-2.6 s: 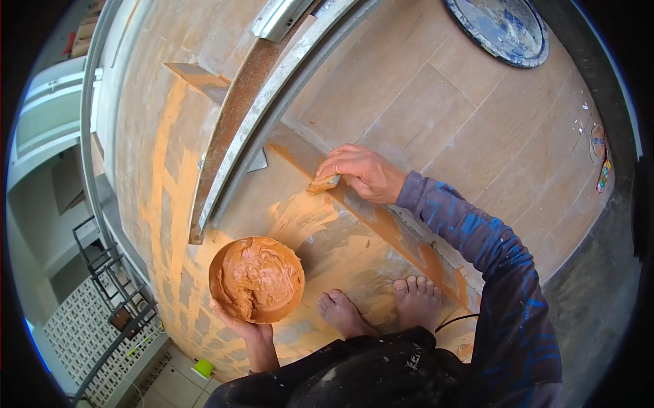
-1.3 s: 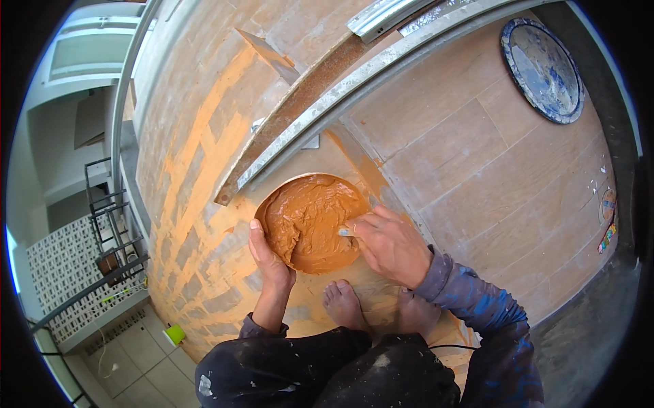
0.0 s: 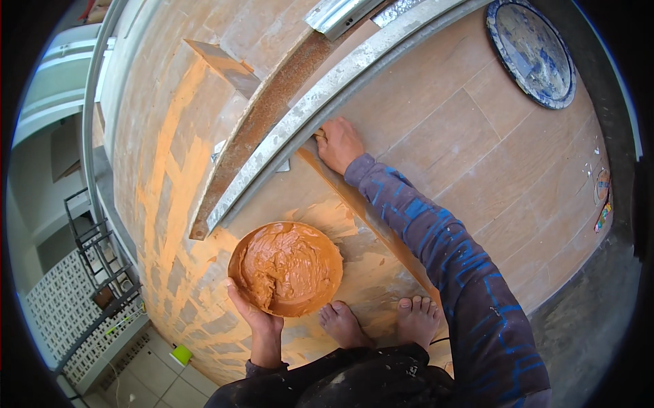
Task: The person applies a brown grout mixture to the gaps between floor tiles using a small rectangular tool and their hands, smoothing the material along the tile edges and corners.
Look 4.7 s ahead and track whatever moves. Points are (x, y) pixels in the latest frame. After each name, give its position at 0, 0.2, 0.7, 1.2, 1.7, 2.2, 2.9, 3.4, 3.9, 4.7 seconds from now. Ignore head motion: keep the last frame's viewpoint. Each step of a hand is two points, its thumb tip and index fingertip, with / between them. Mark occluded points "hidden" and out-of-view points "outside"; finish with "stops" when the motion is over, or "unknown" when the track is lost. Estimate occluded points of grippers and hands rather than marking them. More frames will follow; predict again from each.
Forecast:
round bowl of brown grout: (285, 268) (286, 269) (282, 276) (293, 265) (289, 268) (293, 266) (289, 268) (297, 271) (299, 279) (299, 279)
small rectangular grout spreader: (318, 134) (325, 132) (327, 132) (338, 138) (334, 133) (349, 135) (359, 154) (353, 150) (381, 188) (395, 238)
left hand: (225, 282)/(245, 258) (228, 284)/(247, 258) (232, 296)/(250, 268) (256, 289)/(270, 259) (255, 296)/(268, 265) (264, 292)/(278, 262) (259, 296)/(273, 265) (275, 292)/(287, 269) (251, 312)/(244, 300) (183, 222)/(200, 192)
right hand: (319, 136)/(320, 127) (322, 131)/(324, 123) (331, 133)/(330, 124) (343, 150)/(339, 137) (346, 132)/(345, 118) (361, 144)/(355, 133) (372, 158)/(361, 147) (369, 153)/(357, 141) (395, 196)/(385, 178) (404, 250)/(402, 226)

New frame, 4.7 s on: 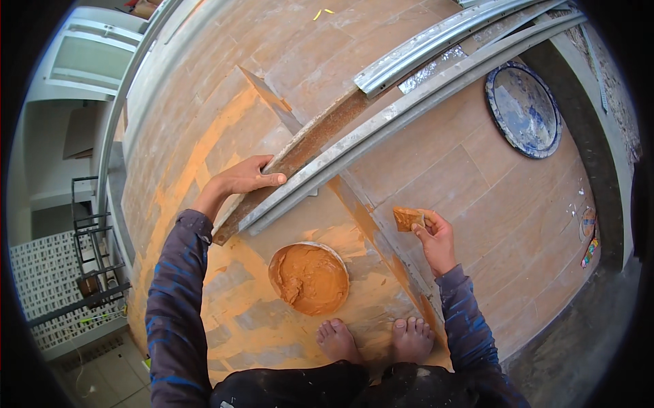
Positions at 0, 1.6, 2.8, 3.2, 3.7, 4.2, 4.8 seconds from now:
small rectangular grout spreader: (409, 218) (385, 227) (323, 135) (318, 125) (315, 125) (309, 139) (262, 53)
left hand: (285, 178)/(283, 172) (289, 227)/(280, 223) unknown
right hand: (414, 226)/(413, 212) (393, 232)/(391, 218) (323, 140)/(319, 129) (328, 128)/(327, 120) (318, 128)/(319, 122) (314, 138)/(312, 133) (268, 54)/(269, 50)

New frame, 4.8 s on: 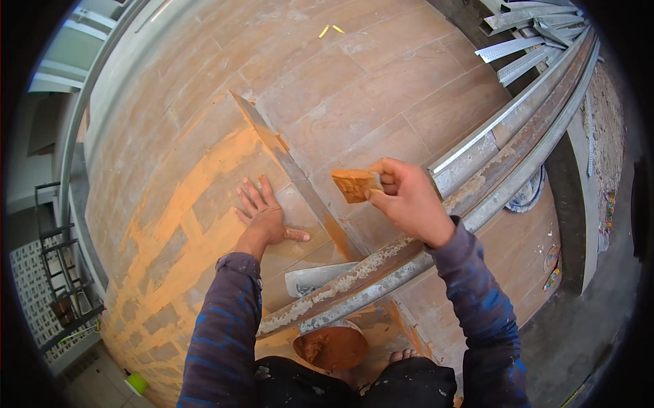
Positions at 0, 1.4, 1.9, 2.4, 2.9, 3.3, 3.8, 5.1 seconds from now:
small rectangular grout spreader: (356, 185) (291, 146) (285, 140) (284, 141) (208, 201) (208, 253) (193, 266) (199, 287)
right hand: (370, 196)/(366, 182) (303, 152)/(298, 143) (295, 146)/(296, 141) (288, 143)/(288, 137) (223, 207)/(211, 196) (220, 263)/(211, 255) (198, 274)/(195, 266) (204, 289)/(199, 287)

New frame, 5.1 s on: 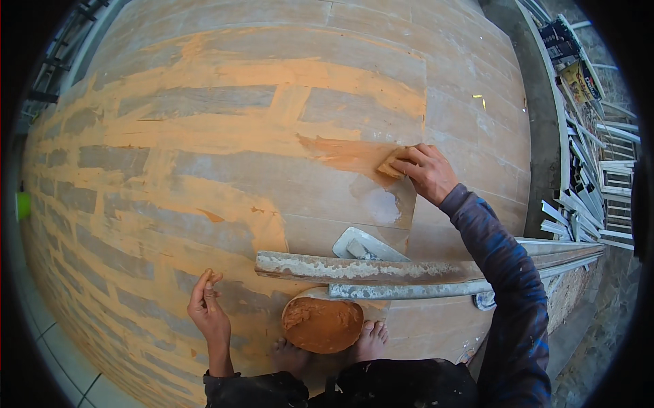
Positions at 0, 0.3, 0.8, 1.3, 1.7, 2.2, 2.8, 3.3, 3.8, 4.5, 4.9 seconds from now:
small rectangular grout spreader: (393, 163) (397, 164) (386, 185) (261, 233) (310, 245) (289, 355) (318, 333) (266, 243) (259, 248) (347, 237) (360, 236)
left hand: (207, 282)/(210, 271) (234, 289)/(241, 273) (249, 289)/(258, 281) (291, 311)/(298, 305) (250, 316)/(248, 307) (261, 347)/(261, 340) (263, 347)/(262, 341) (258, 336)/(260, 330) (269, 334)/(271, 328) (279, 330)/(281, 325) (282, 325)/(284, 319)
right hand: (408, 172)/(393, 163) (406, 175)/(391, 165) (399, 188)/(384, 176) (281, 234)/(261, 236) (323, 260)/(305, 251) (297, 366)/(287, 355) (328, 343)/(318, 334) (288, 253)/(275, 250) (276, 251)/(264, 250) (369, 252)/(349, 248) (381, 246)/(361, 241)

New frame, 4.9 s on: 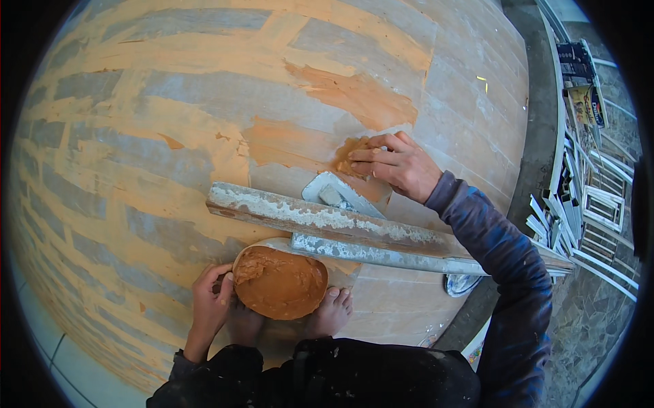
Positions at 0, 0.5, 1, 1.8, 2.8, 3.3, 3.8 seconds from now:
round bowl of brown grout: (280, 279) (287, 281) (297, 285) (312, 282) stops
small rectangular grout spreader: (354, 160) (420, 184) (458, 177) (519, 148) (530, 141) (528, 160) (534, 172)
left hand: (230, 275)/(235, 267) (248, 284)/(251, 276) (287, 294)/(290, 285) (497, 113)/(506, 98) (488, 103)/(495, 71) unknown
right hand: (379, 179)/(355, 166) (436, 197)/(424, 185) (467, 194)/(464, 185) (520, 149)/(515, 150) (530, 154)/(531, 148) (528, 169)/(526, 165) (535, 178)/(534, 176)

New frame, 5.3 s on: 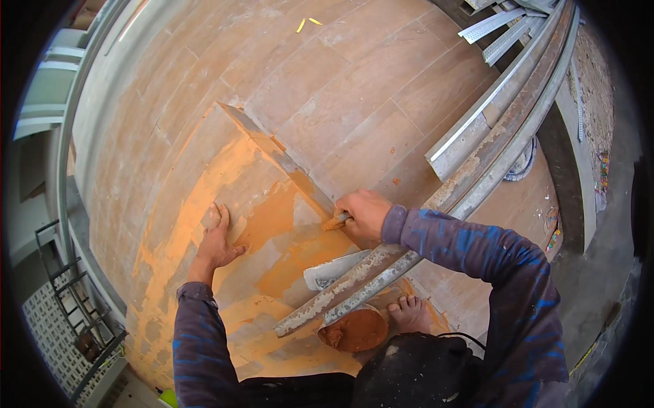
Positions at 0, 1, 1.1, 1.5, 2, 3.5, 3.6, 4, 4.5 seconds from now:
round bowl of brown grout: (354, 328) (354, 328) (354, 328) (354, 328) (357, 344) outside outside hidden hidden
small rectangular grout spreader: (336, 221) (308, 156) (300, 152) (278, 177) (281, 386) hidden hidden hidden hidden
right hand: (349, 220)/(340, 214) (314, 164)/(312, 156) (307, 158)/(305, 149) (281, 181)/(285, 172) (283, 391)/(276, 380) unknown

